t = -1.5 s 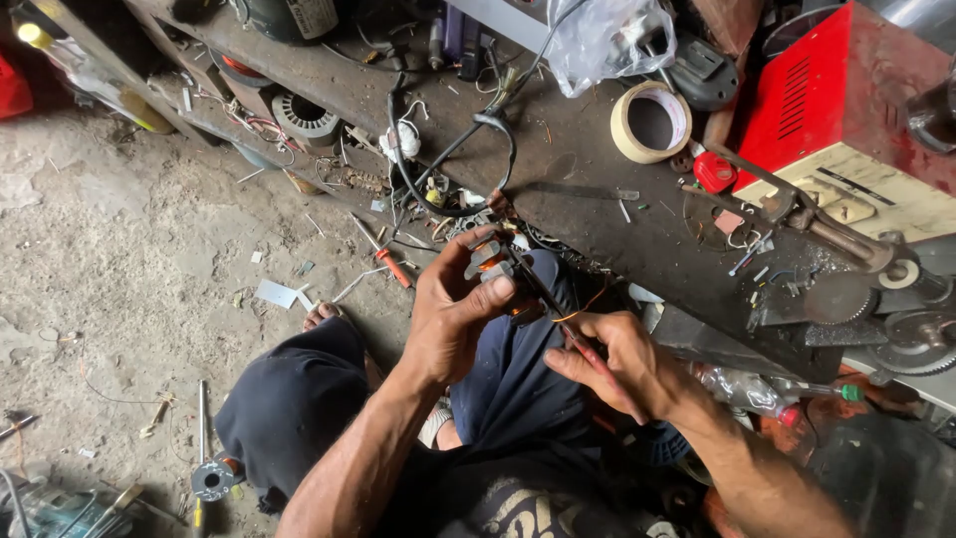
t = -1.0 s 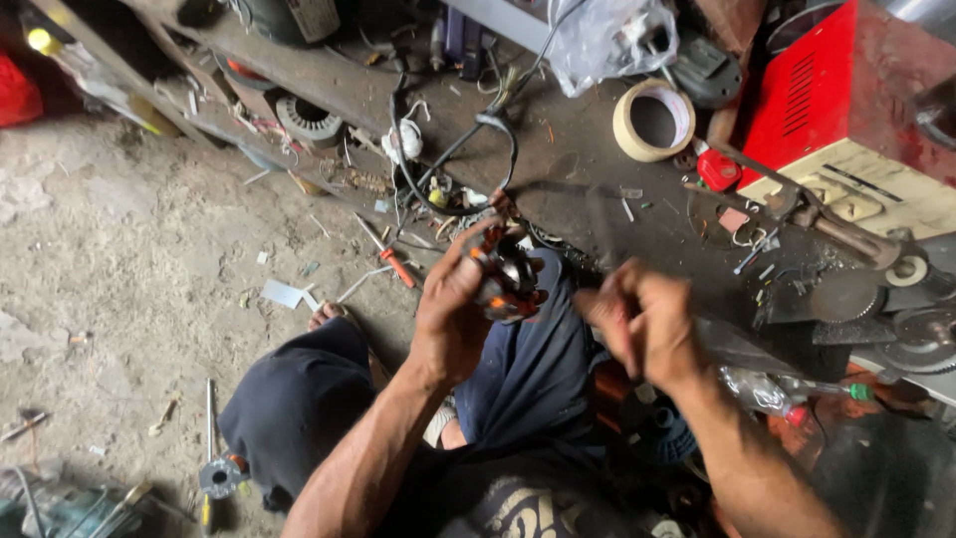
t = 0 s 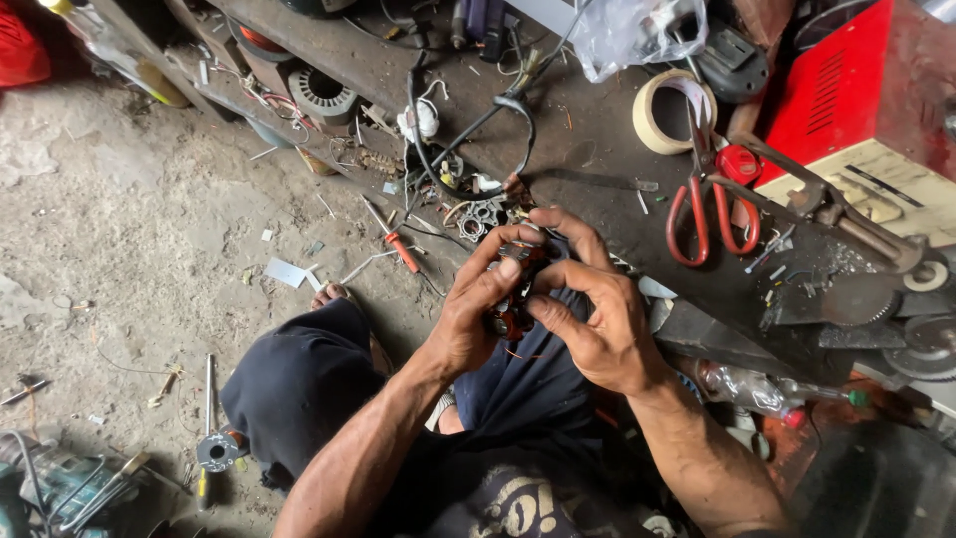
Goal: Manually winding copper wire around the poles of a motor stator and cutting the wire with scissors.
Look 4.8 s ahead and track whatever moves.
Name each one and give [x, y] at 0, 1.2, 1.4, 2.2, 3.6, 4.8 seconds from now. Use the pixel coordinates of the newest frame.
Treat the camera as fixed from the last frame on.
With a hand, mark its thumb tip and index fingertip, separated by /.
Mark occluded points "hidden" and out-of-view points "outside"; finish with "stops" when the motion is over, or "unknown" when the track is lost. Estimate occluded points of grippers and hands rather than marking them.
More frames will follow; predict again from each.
motor stator with copper windings: [517, 287] [520, 306] [528, 308] [519, 287] [501, 265] [508, 272]
thin dark metal blade: [597, 179] [597, 179] [597, 179] [621, 212] [605, 315] [547, 273]
left hand: [511, 265]/[537, 235] [544, 371]/[538, 276] [546, 373]/[547, 280] [501, 305]/[536, 233] [514, 277]/[501, 229] [527, 286]/[512, 230]
right hand: [524, 303]/[525, 300] [571, 307]/[553, 312] [579, 312]/[558, 317] [618, 217]/[611, 215] [590, 325]/[572, 342] [560, 283]/[559, 271]

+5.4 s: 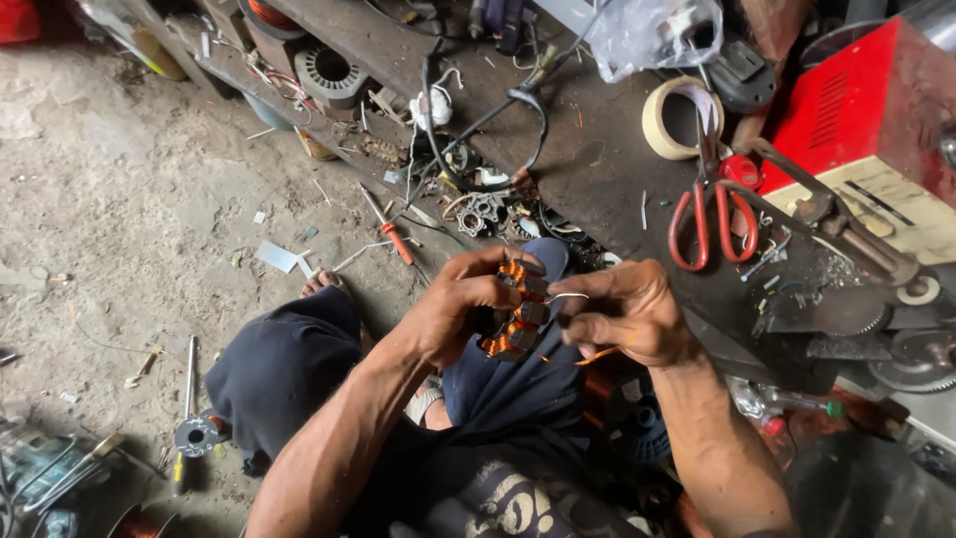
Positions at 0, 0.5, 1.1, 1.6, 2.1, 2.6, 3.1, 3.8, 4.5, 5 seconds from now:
motor stator with copper windings: [514, 309] [510, 314] [514, 316] [515, 333] [513, 323] [515, 325] [514, 298] [506, 324] [506, 323] [511, 342]
thin dark metal blade: [575, 305] [585, 308] [558, 302] [589, 318] [588, 284] [602, 304] [551, 314] [583, 309] [624, 291] [634, 293]
left hand: [507, 300]/[536, 268] [508, 304]/[535, 271] [506, 308]/[542, 273] [508, 325]/[543, 293] [505, 313]/[545, 281] [509, 313]/[539, 290] [526, 306]/[527, 257] [503, 304]/[534, 285] [505, 307]/[534, 286] [520, 321]/[545, 301]
right hand: [570, 333]/[563, 293] [577, 319]/[564, 296] [543, 318]/[548, 287] [583, 331]/[586, 308] [581, 302]/[568, 263] [571, 314]/[569, 293] [563, 315]/[552, 295] [575, 331]/[576, 302] [595, 298]/[593, 279] [543, 349]/[552, 328]

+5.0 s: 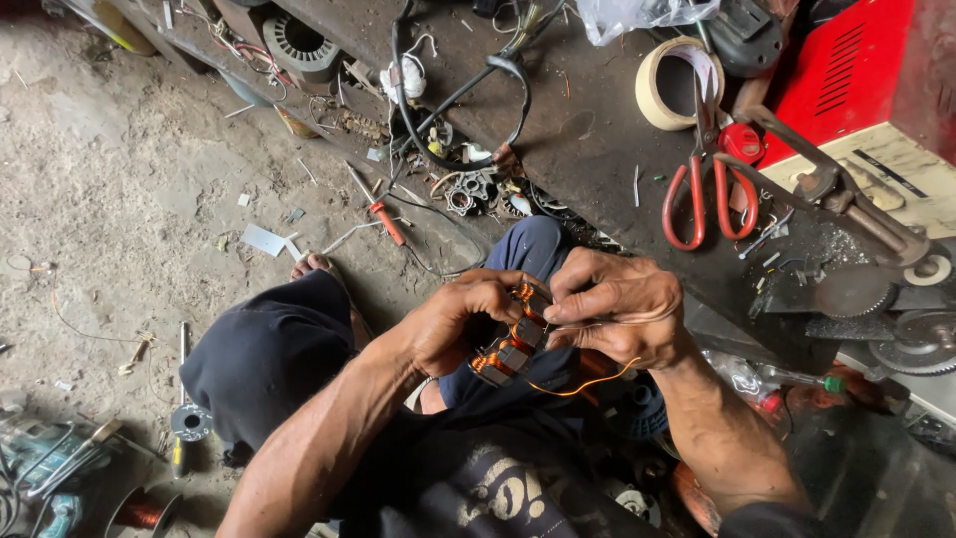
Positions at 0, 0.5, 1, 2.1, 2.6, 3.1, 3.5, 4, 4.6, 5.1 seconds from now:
motor stator with copper windings: [509, 335] [508, 325] [500, 310] [503, 327] [499, 330] [507, 338] [496, 310] [508, 301] stops
thin dark metal blade: [638, 282] [649, 284] [661, 285] [581, 315] [668, 290] [699, 287] [724, 285] [550, 302] [561, 318] [553, 311]
left hand: [518, 313]/[544, 290] [501, 317]/[538, 286] [499, 307]/[522, 264] [496, 310]/[534, 287] [488, 311]/[531, 288] [510, 320]/[534, 290] [482, 304]/[519, 271] [529, 327]/[527, 260] [518, 322]/[522, 263] [521, 324]/[520, 264]
right hand: [542, 344]/[550, 322] [549, 342]/[555, 304] [651, 293]/[648, 272] [554, 337]/[555, 318] [638, 300]/[639, 277] [539, 351]/[542, 326] [713, 302]/[745, 272] [551, 313]/[553, 290] [571, 338]/[565, 305] [564, 320]/[561, 305]

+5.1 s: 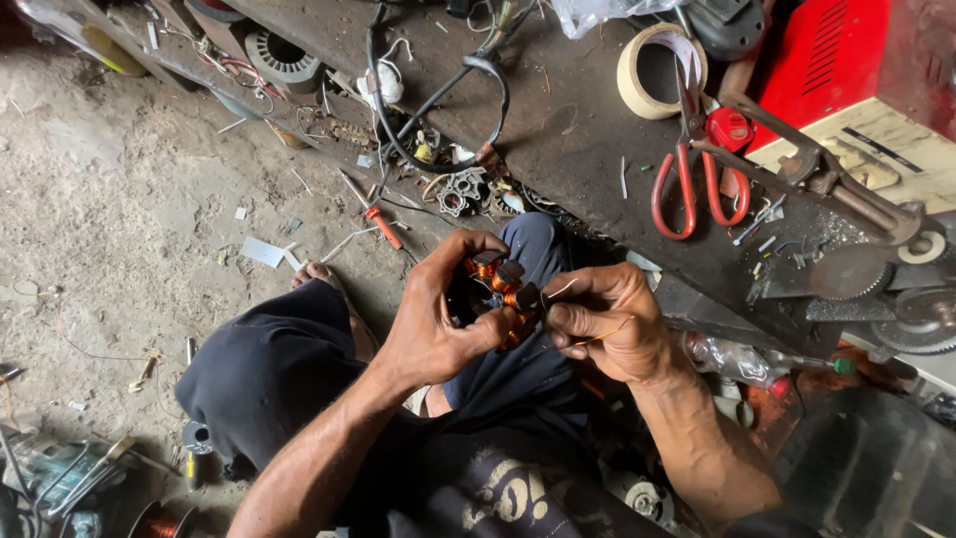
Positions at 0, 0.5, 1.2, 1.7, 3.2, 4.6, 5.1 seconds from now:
motor stator with copper windings: [496, 297] [493, 317] [501, 337] [505, 311] [498, 323] [499, 303] [506, 320]
thin dark metal blade: [544, 303] [655, 281] [668, 295] [541, 296] [543, 309] hidden [550, 321]
left hand: [508, 318]/[506, 258] [496, 306]/[528, 277] [492, 316]/[535, 288] [505, 306]/[524, 266] [492, 315]/[528, 279] [519, 334]/[513, 266] [501, 324]/[530, 274]
right hand: [555, 313]/[552, 297] [629, 298]/[632, 282] [642, 329]/[640, 287] [542, 308]/[546, 288] [551, 325]/[546, 299] [590, 315]/[586, 289] [556, 333]/[556, 314]

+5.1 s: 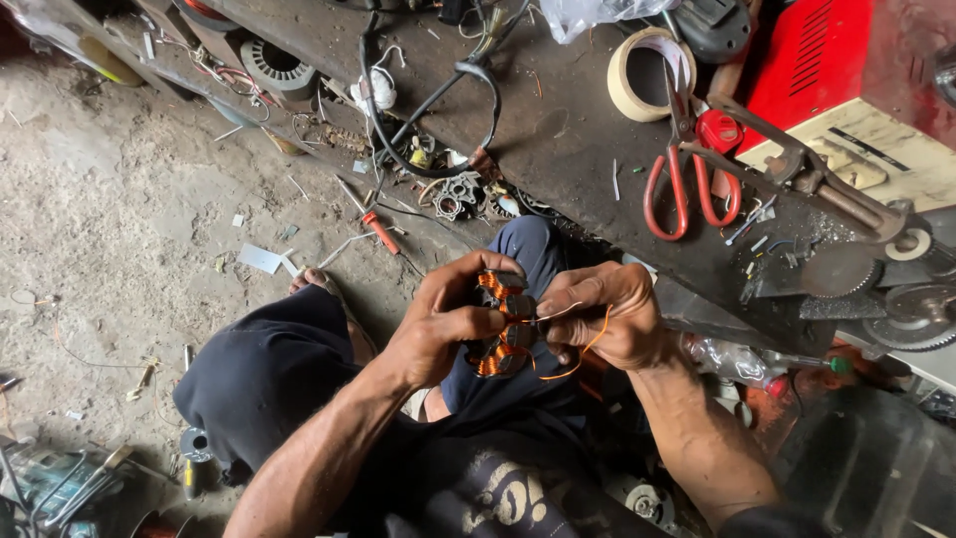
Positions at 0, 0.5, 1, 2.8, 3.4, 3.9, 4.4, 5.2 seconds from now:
motor stator with copper windings: [500, 321] [497, 339] [485, 331] [367, 124] [317, 98] [329, 155] [431, 300] [461, 353]
thin dark metal blade: [541, 321] [597, 312] [642, 269] [640, 144] stops
left hand: [495, 325]/[523, 276] [489, 314]/[528, 297] [472, 303]/[514, 282] [325, 105]/[362, 65] [255, 72]/[309, 26] [269, 137]/[331, 86] [390, 268]/[453, 222] [432, 340]/[478, 289]
right hand: [550, 333]/[549, 315] [568, 336]/[565, 314] [639, 298]/[636, 273] unknown

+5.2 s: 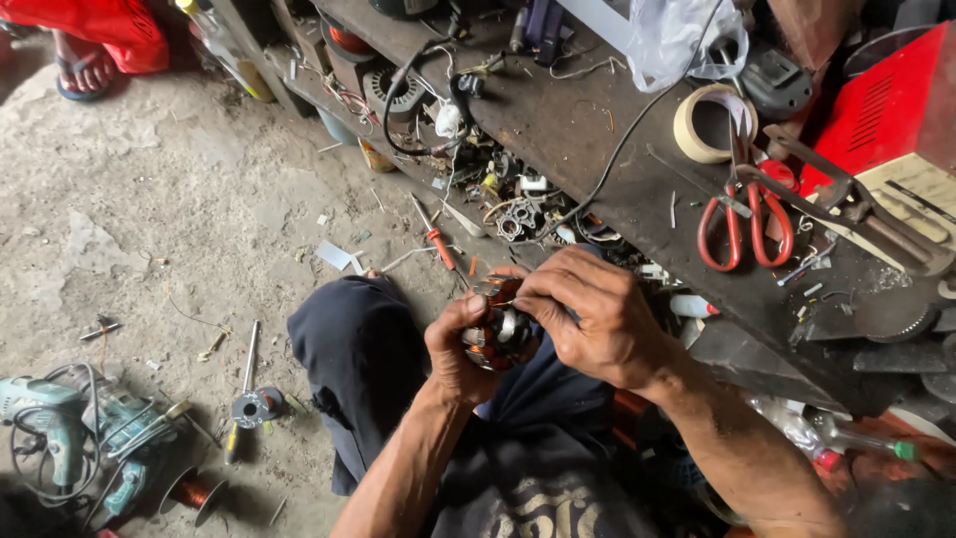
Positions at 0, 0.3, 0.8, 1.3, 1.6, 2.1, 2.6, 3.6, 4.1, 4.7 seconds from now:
motor stator with copper windings: [499, 324] [493, 329] [489, 335] [484, 329] [491, 334] [479, 340] [475, 341] [474, 352] [484, 356] [473, 343]
red-handled scissors: [741, 182] [741, 182] [741, 182] [745, 186] [772, 196] [702, 325] [555, 380] [729, 199] [681, 209] [681, 209]
left hand: [477, 303]/[523, 274] [471, 310]/[526, 273] [456, 293]/[505, 287] [422, 282]/[515, 279] [437, 294]/[510, 280] [449, 330]/[497, 289] [476, 368]/[496, 300] [406, 318]/[505, 293] [439, 315]/[518, 292] [447, 350]/[494, 290]
right hand: [518, 293]/[514, 296] [517, 301]/[518, 313] [498, 300]/[509, 307] [715, 233]/[740, 210] [774, 252]/[778, 238] [679, 326]/[684, 330] [530, 421]/[568, 406] [721, 254]/[743, 234] [503, 331]/[507, 332] [507, 329]/[492, 341]

